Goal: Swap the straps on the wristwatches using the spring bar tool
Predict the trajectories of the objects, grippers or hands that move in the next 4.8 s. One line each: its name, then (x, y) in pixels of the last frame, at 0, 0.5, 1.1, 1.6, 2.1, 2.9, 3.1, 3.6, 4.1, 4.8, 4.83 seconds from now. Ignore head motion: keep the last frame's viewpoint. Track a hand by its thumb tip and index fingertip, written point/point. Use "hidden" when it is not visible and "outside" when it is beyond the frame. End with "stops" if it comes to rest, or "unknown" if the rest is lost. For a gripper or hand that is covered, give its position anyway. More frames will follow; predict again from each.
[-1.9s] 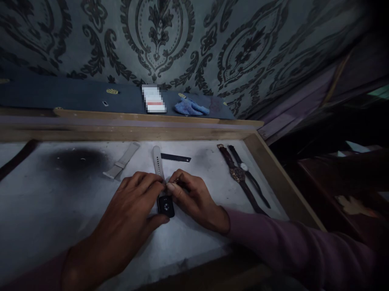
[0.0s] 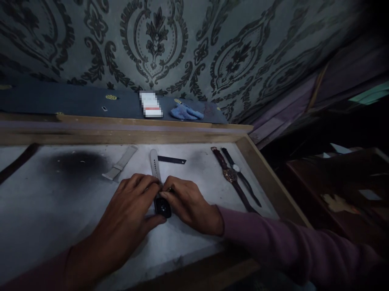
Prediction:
grey perforated watch strap: (155, 165) (155, 165) (160, 169) (148, 173) (150, 177) (157, 171) (163, 176) (141, 184) (148, 178) (144, 168) (140, 166)
silver spring bar tool: (169, 190) (170, 186) (170, 195) (169, 201) (173, 187) hidden hidden hidden hidden hidden hidden
left hand: (160, 212)/(163, 197) (159, 214)/(163, 198) (156, 207)/(168, 181) (153, 188)/(158, 176) (144, 185)/(150, 182) (149, 191)/(146, 197) (158, 198)/(154, 200) (164, 226)/(158, 212) (139, 188)/(140, 182) (143, 183)/(133, 184) (146, 184)/(135, 181)
right hand: (162, 193)/(166, 203) (162, 189)/(167, 197) (163, 198)/(165, 208) (160, 203)/(166, 213) (167, 188)/(170, 197) (170, 169)/(170, 160) (171, 170)/(170, 164) (164, 176)/(153, 169) (162, 179)/(154, 170) (161, 193)/(160, 179) (158, 200)/(159, 185)

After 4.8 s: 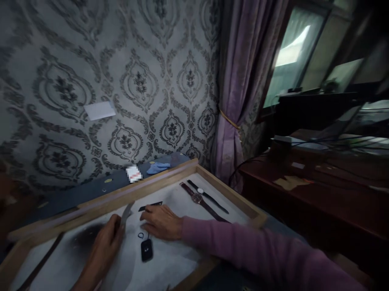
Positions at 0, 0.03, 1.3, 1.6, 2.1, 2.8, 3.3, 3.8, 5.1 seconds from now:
black smartwatch body: (146, 251) (146, 251) (138, 232) (143, 235) (141, 226) (135, 225) stops
grey perforated watch strap: (126, 215) (123, 214) (111, 218) (115, 220) (109, 220) (106, 240) (107, 254) (107, 257) (105, 243)
left hand: (126, 225)/(122, 229) (127, 224)/(122, 227) (130, 221)/(127, 219) (134, 225)/(130, 228) (131, 224)/(127, 227) (128, 225)/(126, 230) (130, 227)/(128, 231) (129, 228)/(128, 233) (125, 222)/(123, 229)
right hand: (141, 229)/(141, 221) (139, 236)/(141, 226) (134, 242)/(134, 233) (131, 231)/(138, 236) (135, 238)/(133, 218) (132, 234)/(135, 228) (134, 232)/(134, 230) (137, 230)/(132, 229) (132, 233)/(139, 234)

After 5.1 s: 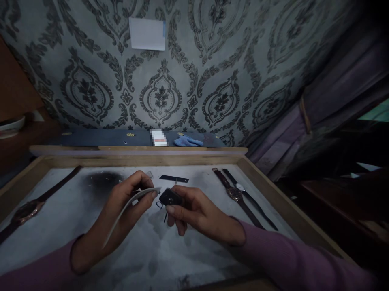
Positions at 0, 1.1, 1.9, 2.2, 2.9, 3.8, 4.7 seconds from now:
black smartwatch body: (170, 198) (169, 201) (164, 196) (164, 197) (165, 199) (164, 203) (162, 200)
grey perforated watch strap: (128, 205) (129, 198) (129, 195) (129, 193) (132, 192) (135, 198) (133, 195)
right hand: (165, 208)/(169, 211) (171, 201)/(160, 192) (162, 205)/(156, 194) (164, 198)/(160, 197) (165, 202)/(164, 193) (170, 206)/(157, 197) (168, 200)/(155, 196)

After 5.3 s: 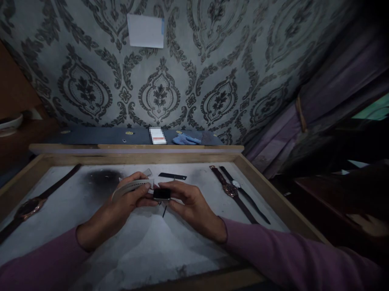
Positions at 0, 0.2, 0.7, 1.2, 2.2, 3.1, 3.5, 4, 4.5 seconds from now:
black smartwatch body: (162, 194) (162, 193) (162, 194) (164, 193) (162, 196) (181, 203) (176, 195) (173, 199) (172, 202)
grey perforated watch strap: (129, 187) (128, 187) (130, 189) (134, 191) (135, 191) (154, 229) (160, 200) (160, 196) (162, 201)
left hand: (156, 184)/(148, 182) (156, 182)/(149, 186) (159, 184)/(151, 186) (160, 188)/(152, 187) (161, 189)/(155, 196) (160, 218)/(165, 212) (164, 202)/(158, 217) (157, 198)/(159, 208) (161, 203)/(162, 211)
right hand: (164, 202)/(156, 186) (165, 201)/(162, 179) (164, 198)/(166, 194) (165, 193)/(167, 197) (161, 197)/(163, 194) (167, 215)/(168, 212) (166, 206)/(165, 198) (166, 204)/(154, 188) (164, 208)/(153, 186)

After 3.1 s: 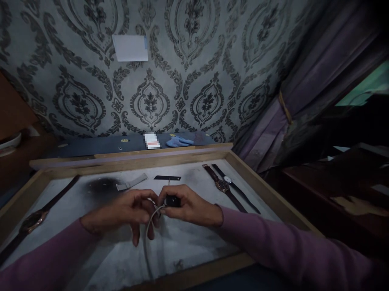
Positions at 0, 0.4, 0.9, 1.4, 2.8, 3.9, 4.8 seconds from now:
black smartwatch body: (173, 201) (168, 194) (165, 198) (165, 201) (167, 208) (164, 214) (166, 212)
grey perforated watch strap: (149, 226) (154, 201) (153, 196) (156, 201) hidden hidden hidden
left hand: (152, 216)/(159, 211) (157, 202)/(154, 216) (151, 199)/(154, 208) (155, 203)/(157, 211) (146, 212)/(153, 218) (152, 216)/(157, 224) (146, 217)/(155, 221)
right hand: (160, 213)/(162, 210) (159, 206)/(159, 198) (159, 204)/(148, 190) (158, 208)/(147, 188) (158, 212)/(147, 199) (159, 220)/(160, 222) (158, 217)/(148, 210)

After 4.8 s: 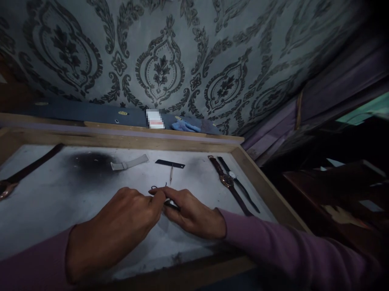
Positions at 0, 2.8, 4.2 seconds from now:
black smartwatch body: (171, 204) (174, 197) (180, 210)
grey perforated watch strap: hidden (164, 197) (173, 215)
left hand: (145, 205)/(154, 211) (149, 199)/(164, 202) (183, 214)/(171, 234)
right hand: (161, 208)/(149, 199) (168, 202)/(157, 203) (176, 187)/(166, 192)

